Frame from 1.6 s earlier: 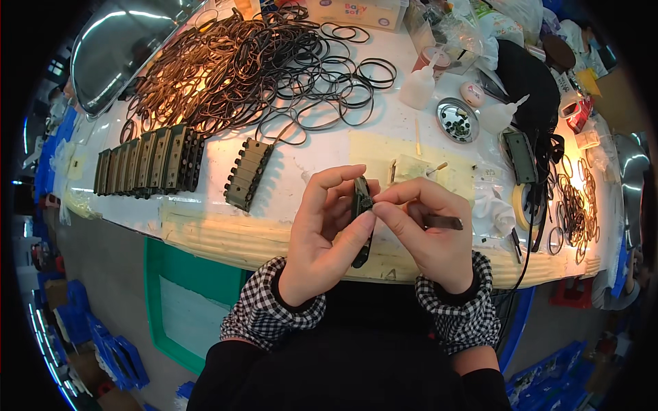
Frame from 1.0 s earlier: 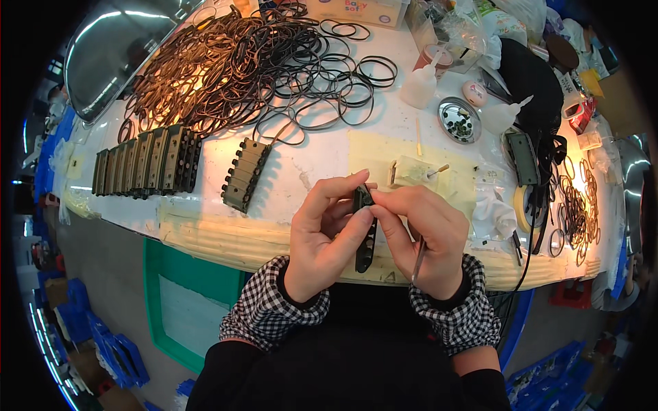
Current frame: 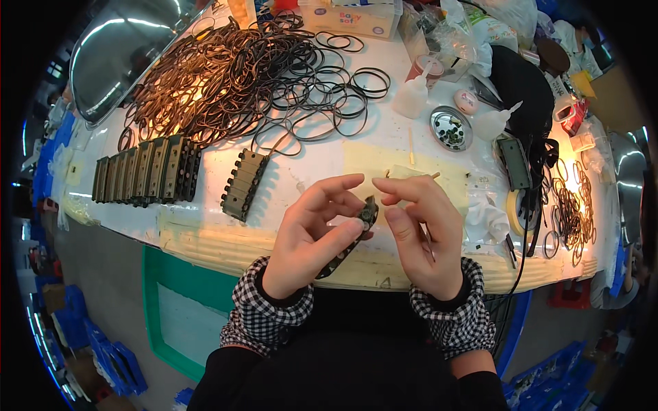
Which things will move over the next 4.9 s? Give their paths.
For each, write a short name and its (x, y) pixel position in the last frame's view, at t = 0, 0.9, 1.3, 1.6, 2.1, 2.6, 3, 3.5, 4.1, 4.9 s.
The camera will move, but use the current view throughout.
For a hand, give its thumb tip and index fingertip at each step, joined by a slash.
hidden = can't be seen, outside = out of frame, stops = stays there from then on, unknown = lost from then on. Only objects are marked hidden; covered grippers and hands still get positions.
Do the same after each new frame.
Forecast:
dark green model tank chassis with tracks: (352, 234) (347, 224) (349, 222) (349, 224) (347, 225) (348, 221) (342, 215) (343, 215) (355, 218) (350, 219)
metal tweezers: (427, 234) (412, 245) (412, 247) (408, 251) (409, 251) (418, 248) (435, 256) (428, 244) (439, 257) (414, 226)
left hand: (357, 226)/(354, 177) (358, 230)/(351, 209) (357, 227)/(350, 206) (354, 229)/(346, 213) (353, 229)/(345, 215) (350, 228)/(341, 213) (348, 222)/(339, 210) (353, 222)/(342, 211) (360, 228)/(355, 215) (350, 228)/(348, 213)
right hand: (382, 211)/(375, 185) (371, 219)/(371, 208) (373, 221)/(369, 204) (371, 226)/(365, 207) (370, 226)/(363, 209) (378, 219)/(370, 199) (435, 271)/(410, 229) (387, 243)/(393, 217) (392, 254)/(391, 232) (379, 219)/(386, 211)

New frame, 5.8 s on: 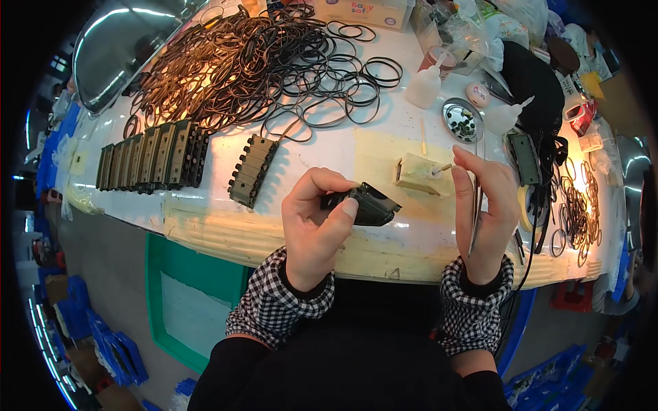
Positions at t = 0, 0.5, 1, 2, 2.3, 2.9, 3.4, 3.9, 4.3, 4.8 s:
dark green model tank chassis with tracks: (365, 206) (355, 210) (376, 206) stops
metal tweezers: (477, 195) (474, 194) (501, 220) (492, 203) (492, 204) (470, 209) (491, 205) (485, 213) (471, 231) (466, 234)
thin glue needle with wooden handle: (443, 169) (446, 171) (453, 208) (459, 170) (462, 173) (427, 199) (455, 175) (446, 171) stops
left hand: (351, 205)/(348, 190) (365, 218)/(356, 198) (374, 219)/(376, 203) (382, 221)/(380, 206) (377, 219)/(379, 204) (380, 220)/(382, 207) (384, 222)/(382, 206) (382, 221)/(380, 205) (380, 216)/(378, 204) (381, 215)/(380, 203)
right hand: (455, 171)/(461, 155) (448, 177)/(459, 166) (470, 200)/(470, 193) (470, 164)/(475, 168) (472, 171)/(478, 176) (442, 185)/(440, 187) (466, 170)/(474, 173) (454, 193)/(481, 153) (420, 229)/(428, 210) (416, 230)/(424, 212)

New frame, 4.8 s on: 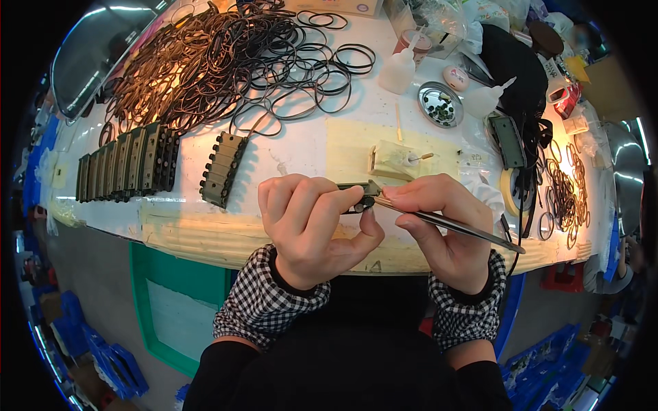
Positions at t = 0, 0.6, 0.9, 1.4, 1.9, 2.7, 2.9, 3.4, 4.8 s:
metal tweezers: (447, 223) (448, 217) (447, 219) (445, 217) (445, 218) (501, 202) (474, 193) (448, 225) (445, 216)
right hand: (393, 222)/(400, 201) (393, 215)/(400, 206) (391, 213)/(398, 204) (390, 213)/(397, 201) (391, 211)/(397, 202) (470, 177)/(470, 170) (454, 159)/(451, 147) (392, 227)/(401, 205) (390, 216)/(399, 205)

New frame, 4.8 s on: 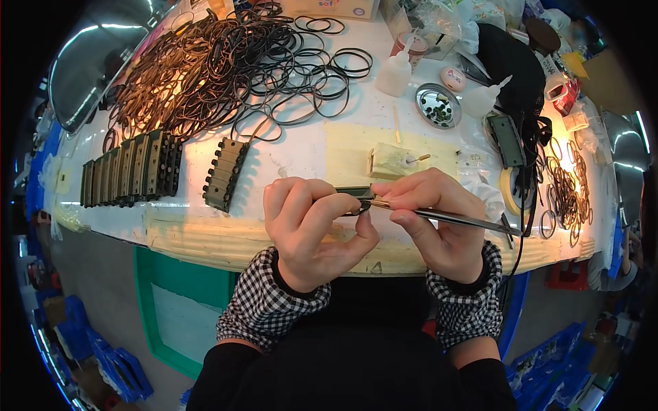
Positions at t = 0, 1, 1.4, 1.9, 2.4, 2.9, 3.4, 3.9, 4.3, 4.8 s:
dark green model tank chassis with tracks: (352, 198) (352, 199) (352, 198) (352, 198) (351, 198) (352, 198) (359, 207) (374, 223) stops
metal tweezers: (442, 216) (441, 215) (441, 215) (441, 216) (441, 216) (474, 209) (454, 182) (467, 214) (459, 217) (454, 215)
thin glue needle with wooden handle: (421, 157) (421, 157) (421, 157) (421, 157) (421, 157) (421, 157) (423, 157) (411, 207) (401, 209) (399, 206)
left hand: (355, 212)/(353, 206) (355, 213)/(353, 204) (356, 212)/(350, 204) (355, 213)/(353, 204) (355, 212)/(353, 206) (356, 214)/(351, 207) (339, 205)/(331, 189) (347, 212)/(346, 198) stops

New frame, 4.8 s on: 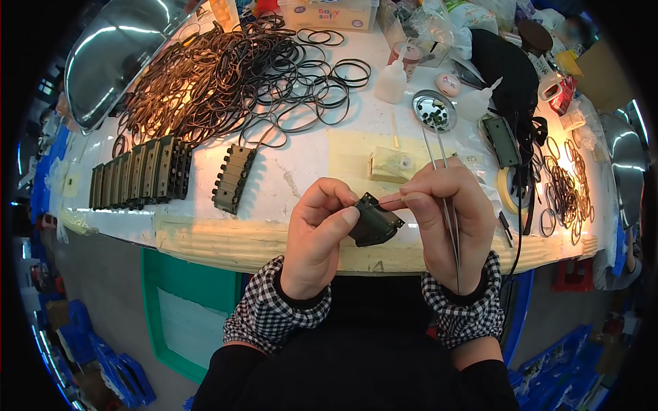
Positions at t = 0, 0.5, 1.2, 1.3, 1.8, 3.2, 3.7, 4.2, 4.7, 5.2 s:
dark green model tank chassis with tracks: (372, 221) (369, 216) (370, 211) (363, 211) (359, 213) (361, 214) (359, 209) (343, 203) (336, 197) (334, 192)
metal tweezers: (447, 208) (459, 191) (546, 232) (540, 248) (504, 330) (525, 357) (536, 258) (412, 214) (432, 195) (464, 221)
thin glue needle with wooden handle: (395, 200) (425, 158) (417, 157) stops
left hand: (351, 211)/(349, 198) (347, 211)/(341, 198) (340, 211)/(334, 195) (337, 211)/(332, 196) (331, 212)/(326, 196) (336, 216)/(330, 197) (339, 214)/(328, 195) (350, 214)/(329, 192) (333, 210)/(318, 171) (322, 206)/(323, 185)
right hand: (399, 196)/(410, 194) (435, 156)/(443, 158) (558, 326)/(539, 282) (566, 309)/(532, 314) (593, 341)/(544, 351) (516, 393)/(520, 359) (473, 317)/(508, 255) (369, 212)/(367, 187) (385, 204)/(377, 180) (408, 220)/(418, 187)

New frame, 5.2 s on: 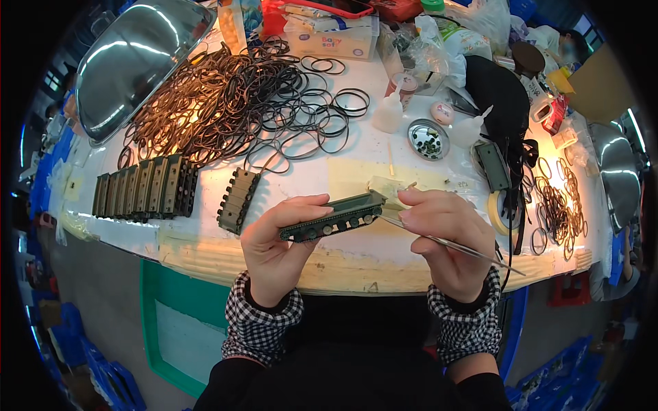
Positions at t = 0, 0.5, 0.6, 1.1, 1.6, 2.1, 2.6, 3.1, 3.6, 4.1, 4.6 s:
dark green model tank chassis with tracks: (333, 218) (339, 221) (339, 221) (318, 212) (334, 211) (340, 215) (346, 222) (341, 231) (340, 231) (339, 223) (345, 226)
metal tweezers: (450, 245) (448, 239) (448, 233) (429, 230) (397, 240) (396, 240) (402, 242) (409, 235) (410, 231) (411, 233) (398, 253)
left hand: (321, 230)/(323, 212) (319, 239)/(328, 216) (321, 237)/(328, 215) (327, 216)/(329, 198) (334, 217)/(341, 197) (349, 228)/(349, 209) (353, 232)/(351, 214) (346, 238)/(346, 220) (348, 237)/(345, 222) (347, 235)/(347, 218) (342, 228)/(352, 210)
right hand: (400, 245)/(409, 215) (398, 237)/(402, 216) (403, 231)/(404, 213) (389, 219)/(386, 202) (355, 223)/(369, 202) (361, 219)/(369, 202) (365, 219)/(374, 202) (370, 218)/(371, 208) (371, 217)/(372, 209) (374, 221)/(373, 208) (374, 233)/(371, 218)

